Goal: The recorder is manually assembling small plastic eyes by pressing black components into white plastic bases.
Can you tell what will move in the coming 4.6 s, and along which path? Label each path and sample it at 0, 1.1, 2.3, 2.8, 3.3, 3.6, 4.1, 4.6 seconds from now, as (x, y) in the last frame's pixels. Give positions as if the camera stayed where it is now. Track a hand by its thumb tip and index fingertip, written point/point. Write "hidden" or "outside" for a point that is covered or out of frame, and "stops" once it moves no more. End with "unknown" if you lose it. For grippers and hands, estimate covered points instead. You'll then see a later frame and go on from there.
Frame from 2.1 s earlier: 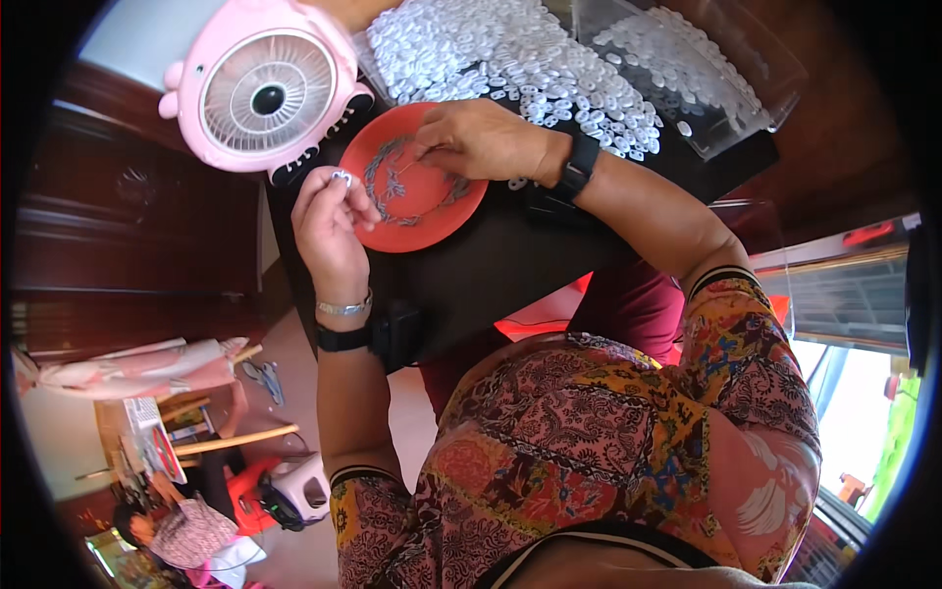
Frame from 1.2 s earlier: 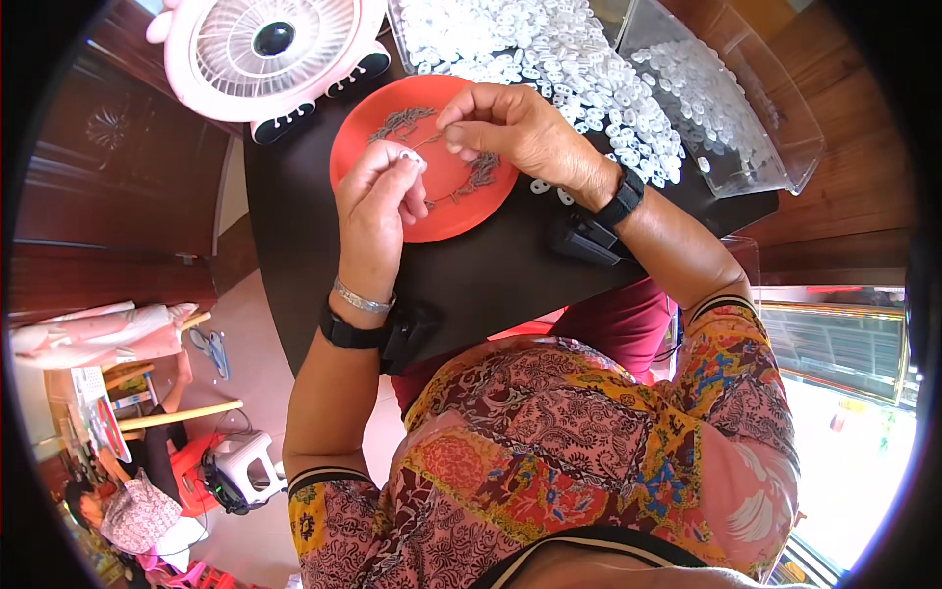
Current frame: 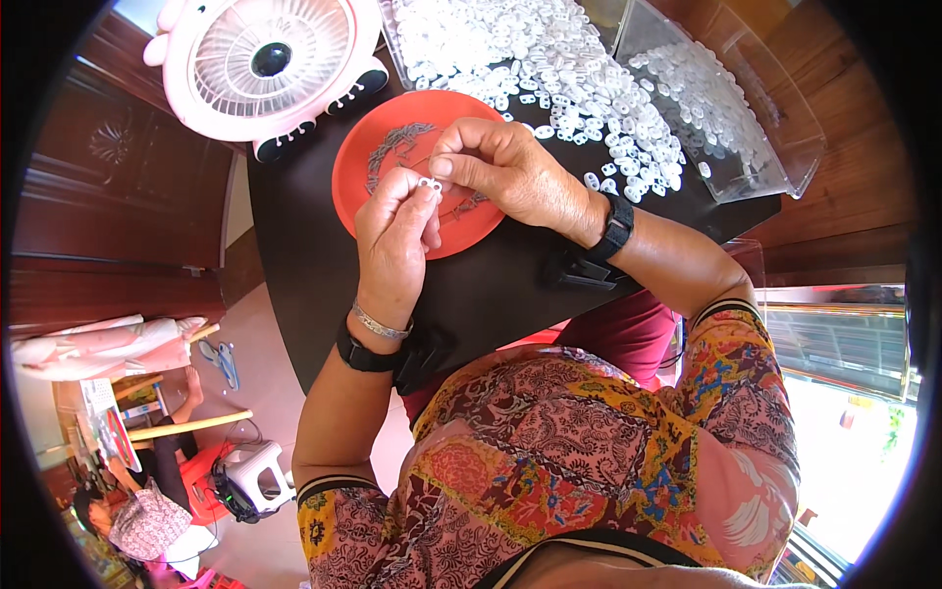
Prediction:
small white plastic eye insert: (431, 184) hidden (388, 170) (399, 175) (420, 183) stops
thin metal pin: (431, 177) hidden hidden (401, 166) (422, 172) stops
white oval plastic eye base: hidden hidden hidden hidden (467, 136) (444, 167) (434, 186) (435, 161)
left hand: (428, 187)/(439, 199) (465, 173)/(454, 187) (387, 172)/(399, 186) (393, 175)/(403, 191) (413, 182)/(427, 194) (413, 181)/(429, 192) (407, 180)/(428, 194) (415, 185)/(424, 201)
right hand: (437, 164)/(437, 173) (472, 152)/(482, 160) (508, 105)/(510, 97) (537, 152)/(536, 138) (478, 141)/(465, 130) (455, 172)/(436, 159) (447, 200)/(430, 184) (446, 156)/(435, 154)

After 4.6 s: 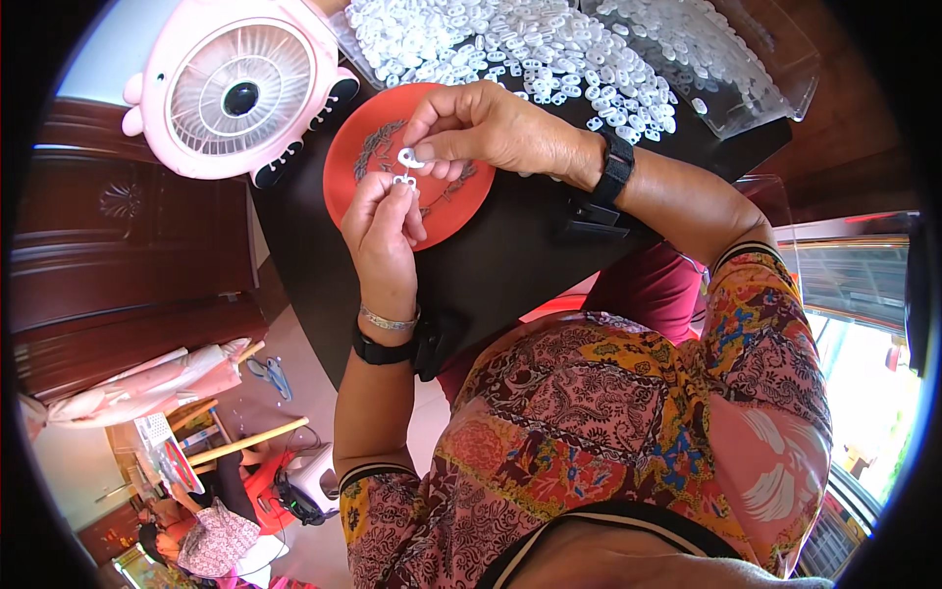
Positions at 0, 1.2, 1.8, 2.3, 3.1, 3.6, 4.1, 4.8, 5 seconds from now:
white oval plastic eye base: (411, 158) (415, 180) hidden hidden hidden hidden hidden hidden hidden
left hand: (397, 184)/(410, 197) (396, 176)/(422, 187) (397, 183)/(426, 196) (373, 180)/(402, 178) (386, 179)/(410, 185) (389, 179)/(414, 186) (404, 177)/(424, 179) (394, 174)/(416, 182) (383, 176)/(399, 185)
right hand: (418, 150)/(410, 150) (427, 204)/(407, 173) (428, 211)/(423, 185) outside (540, 88)/(535, 79) (532, 95)/(527, 91) (451, 108)/(439, 103) (419, 177)/(409, 167) (433, 183)/(424, 177)

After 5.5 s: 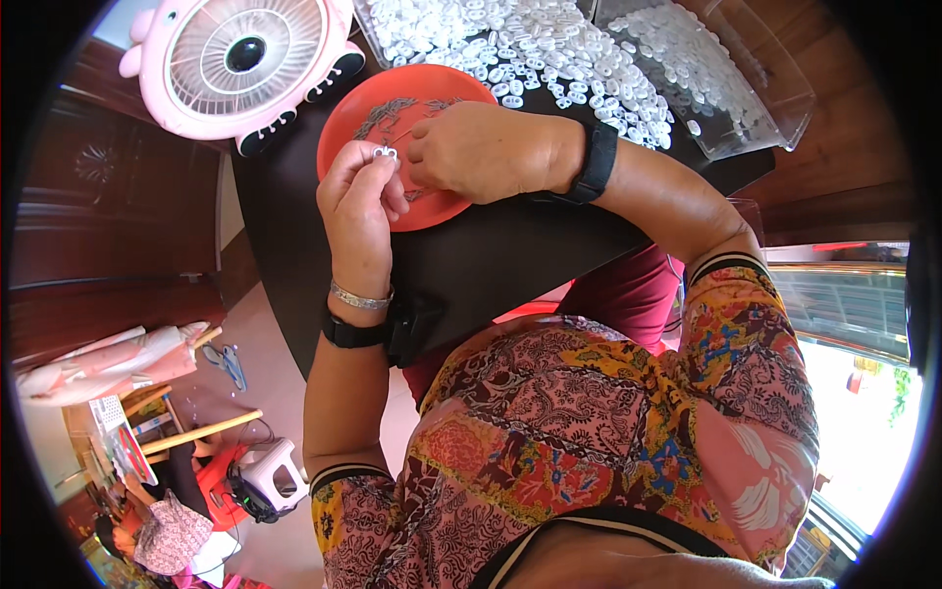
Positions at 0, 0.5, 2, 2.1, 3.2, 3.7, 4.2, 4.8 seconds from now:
small white plastic eye insert: (386, 153) (382, 151) (419, 164) (418, 163) (408, 170) (415, 161) (400, 159) (414, 165)
white oval plastic eye base: hidden hidden hidden hidden hidden (430, 131) (417, 160) (422, 139)
left hand: (384, 156)/(393, 167) (382, 154)/(391, 165) (414, 163)/(420, 183) (415, 164)/(420, 184) (405, 172)/(411, 191) (405, 162)/(424, 173) (391, 161)/(412, 167) (409, 166)/(414, 185)
right hand: (444, 178)/(438, 175) (435, 178)/(428, 175) (418, 149)/(422, 157) (418, 151)/(422, 158) (497, 75)/(496, 71) (432, 124)/(426, 132) (427, 170)/(412, 157) (424, 133)/(411, 134)

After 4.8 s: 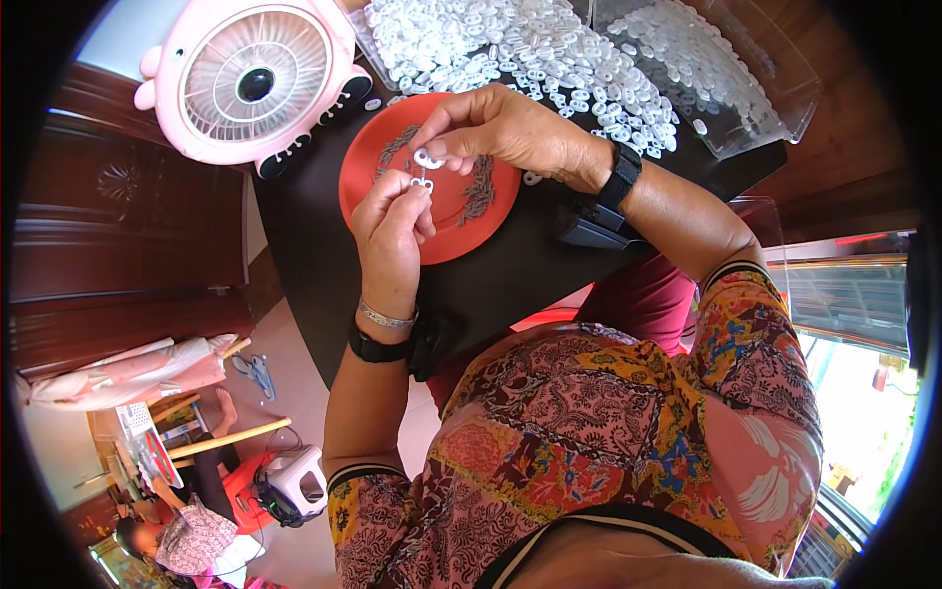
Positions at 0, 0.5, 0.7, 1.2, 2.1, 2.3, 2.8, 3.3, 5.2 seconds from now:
white oval plastic eye base: (428, 159) (429, 165) (430, 165) (426, 177) (426, 182) (428, 182) hidden hidden hidden
left hand: (418, 185)/(424, 203) (423, 187)/(427, 206) (423, 189)/(426, 208) (418, 186)/(428, 205) (405, 177)/(433, 180) stops
right hand: (429, 153)/(418, 154) (432, 159)/(420, 158) (431, 158)/(419, 158) (432, 176)/(417, 168) (434, 201)/(405, 170) (435, 202)/(415, 176) (431, 195)/(419, 182) unknown

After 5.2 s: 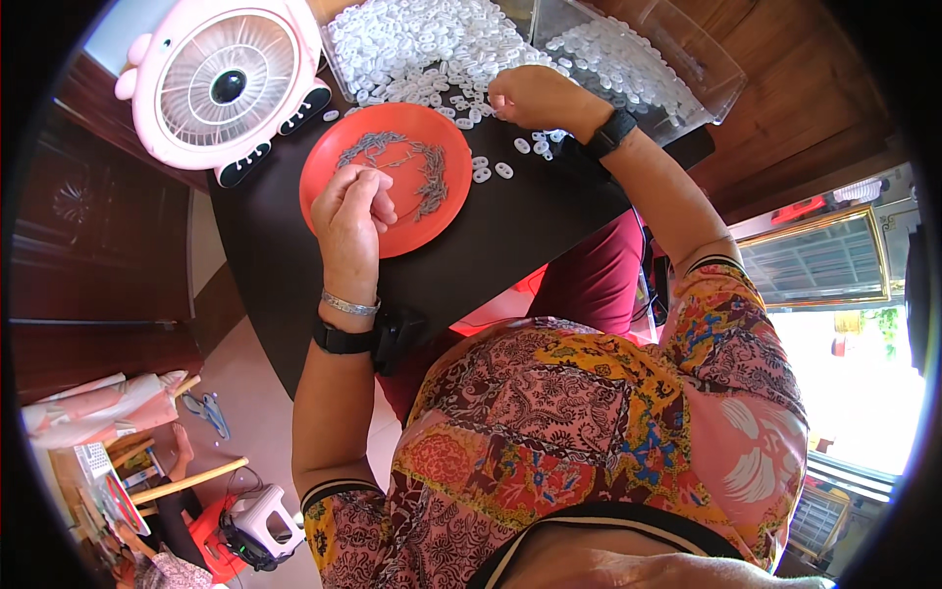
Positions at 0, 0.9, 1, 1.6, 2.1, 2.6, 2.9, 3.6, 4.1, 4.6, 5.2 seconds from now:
small white plastic eye insert: hidden (358, 172) (364, 177) (360, 172) (366, 176) (366, 175) (368, 173) (375, 177) stops
left hand: (365, 173)/(387, 184) (342, 173)/(371, 181) (345, 175)/(369, 183) (354, 175)/(369, 184) (361, 178)/(372, 188) (364, 178)/(373, 188) (364, 175)/(375, 184) (373, 178)/(378, 191) stops
right hand: (502, 105)/(503, 102) (379, 169)/(368, 159) (379, 177)/(363, 165) (406, 135)/(396, 125) (408, 154)/(407, 148) (405, 158)/(404, 150) (387, 161)/(372, 161) (376, 159)/(384, 173) (377, 167)/(383, 166) (375, 166)/(378, 176) (383, 171)/(387, 172)

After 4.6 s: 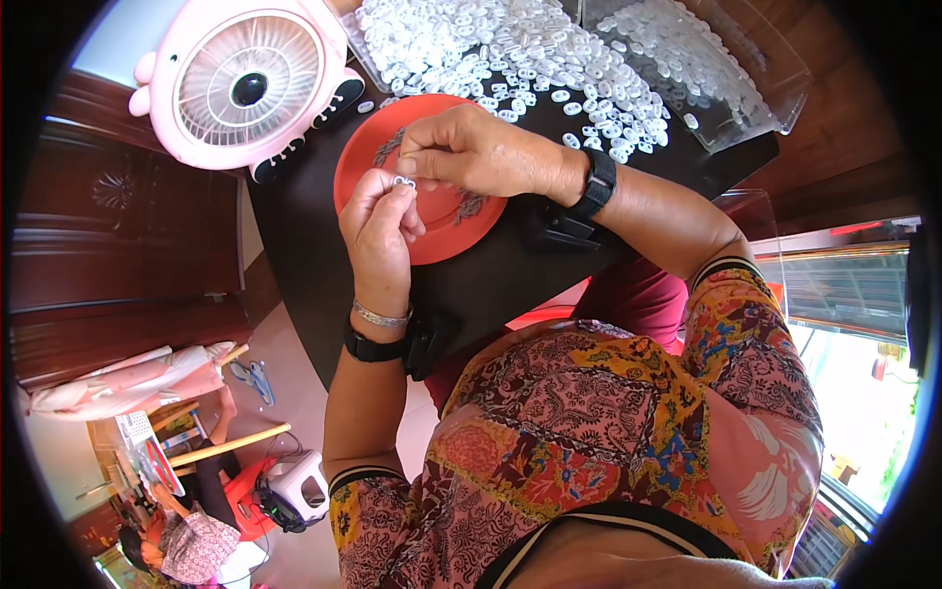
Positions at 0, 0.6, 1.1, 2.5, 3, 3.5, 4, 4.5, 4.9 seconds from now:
right hand: (407, 168)/(412, 177) (417, 172)/(422, 173) (487, 78)/(491, 73) (426, 166)/(407, 158) (417, 168)/(394, 161) (416, 152)/(396, 144) (414, 152)/(403, 149) (416, 181)/(401, 166) (422, 191)/(404, 176)

